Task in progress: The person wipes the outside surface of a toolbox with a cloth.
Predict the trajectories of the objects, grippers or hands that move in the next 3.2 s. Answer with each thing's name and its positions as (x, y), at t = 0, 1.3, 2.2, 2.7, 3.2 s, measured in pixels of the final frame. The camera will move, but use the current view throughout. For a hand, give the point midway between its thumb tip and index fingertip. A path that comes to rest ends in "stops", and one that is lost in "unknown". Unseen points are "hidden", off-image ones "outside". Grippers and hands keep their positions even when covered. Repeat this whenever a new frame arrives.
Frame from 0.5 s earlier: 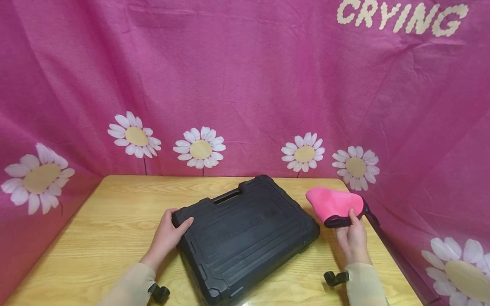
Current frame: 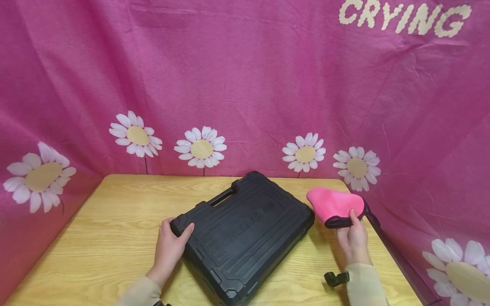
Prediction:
left hand: (189, 219) (207, 206) (208, 206) (205, 211) (202, 217)

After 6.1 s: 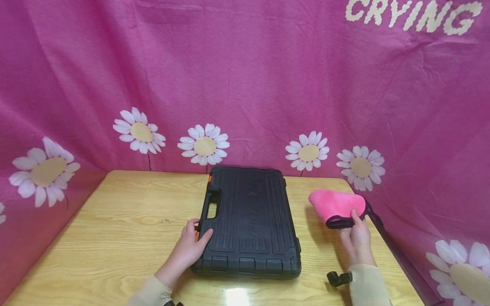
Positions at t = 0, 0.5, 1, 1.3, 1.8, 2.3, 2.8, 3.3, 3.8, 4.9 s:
pink cloth with black trim: hidden (341, 213) (322, 241) (310, 253) (308, 263) (297, 267) (277, 267) (254, 265) (229, 264) (204, 265)

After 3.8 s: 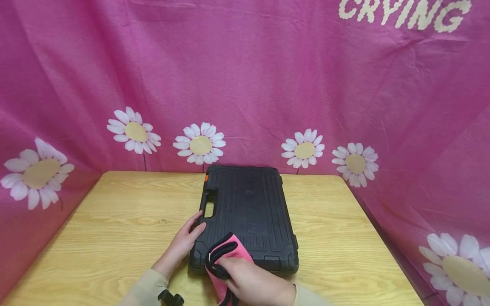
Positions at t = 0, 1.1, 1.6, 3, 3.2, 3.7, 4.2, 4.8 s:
pink cloth with black trim: (227, 262) (201, 264) (217, 264) (329, 205) (331, 206) (334, 207) stops
left hand: (208, 214) (208, 215) (208, 214) (208, 214) (206, 215) (208, 222) stops
right hand: (220, 273) (200, 275) (222, 255) (343, 197) (345, 198) (348, 198) stops

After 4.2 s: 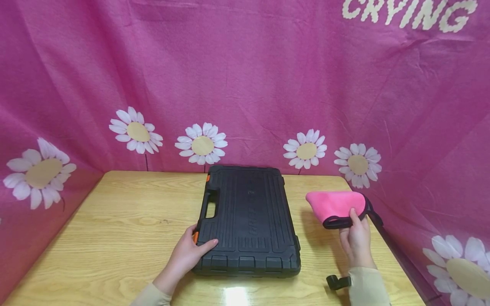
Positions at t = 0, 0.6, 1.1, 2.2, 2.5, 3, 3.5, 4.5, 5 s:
left hand: (212, 227) (211, 225) (210, 220) (201, 215) (199, 219) (201, 223) (202, 224) (197, 211) (194, 205)

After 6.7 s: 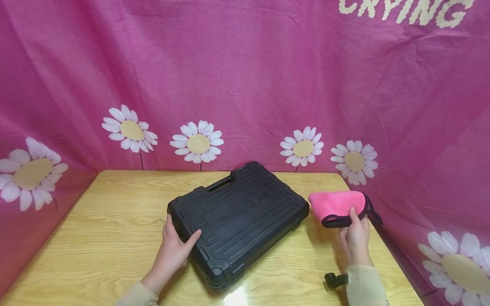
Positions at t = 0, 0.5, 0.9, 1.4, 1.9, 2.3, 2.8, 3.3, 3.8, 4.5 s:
black plastic toolbox: (238, 218) (239, 217) (242, 219) (245, 222) (243, 224) (243, 225) (244, 228) (244, 234) (245, 238) (245, 238)
left hand: (189, 218) (191, 218) (191, 211) (195, 204) (195, 202) (195, 203) (195, 206) (194, 211) stops

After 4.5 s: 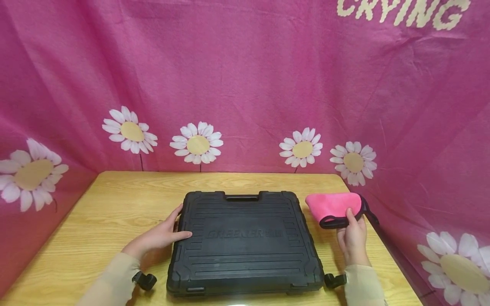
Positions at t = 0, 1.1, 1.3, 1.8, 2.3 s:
left hand: (194, 214) (237, 191) (239, 192) (244, 196) (244, 197)

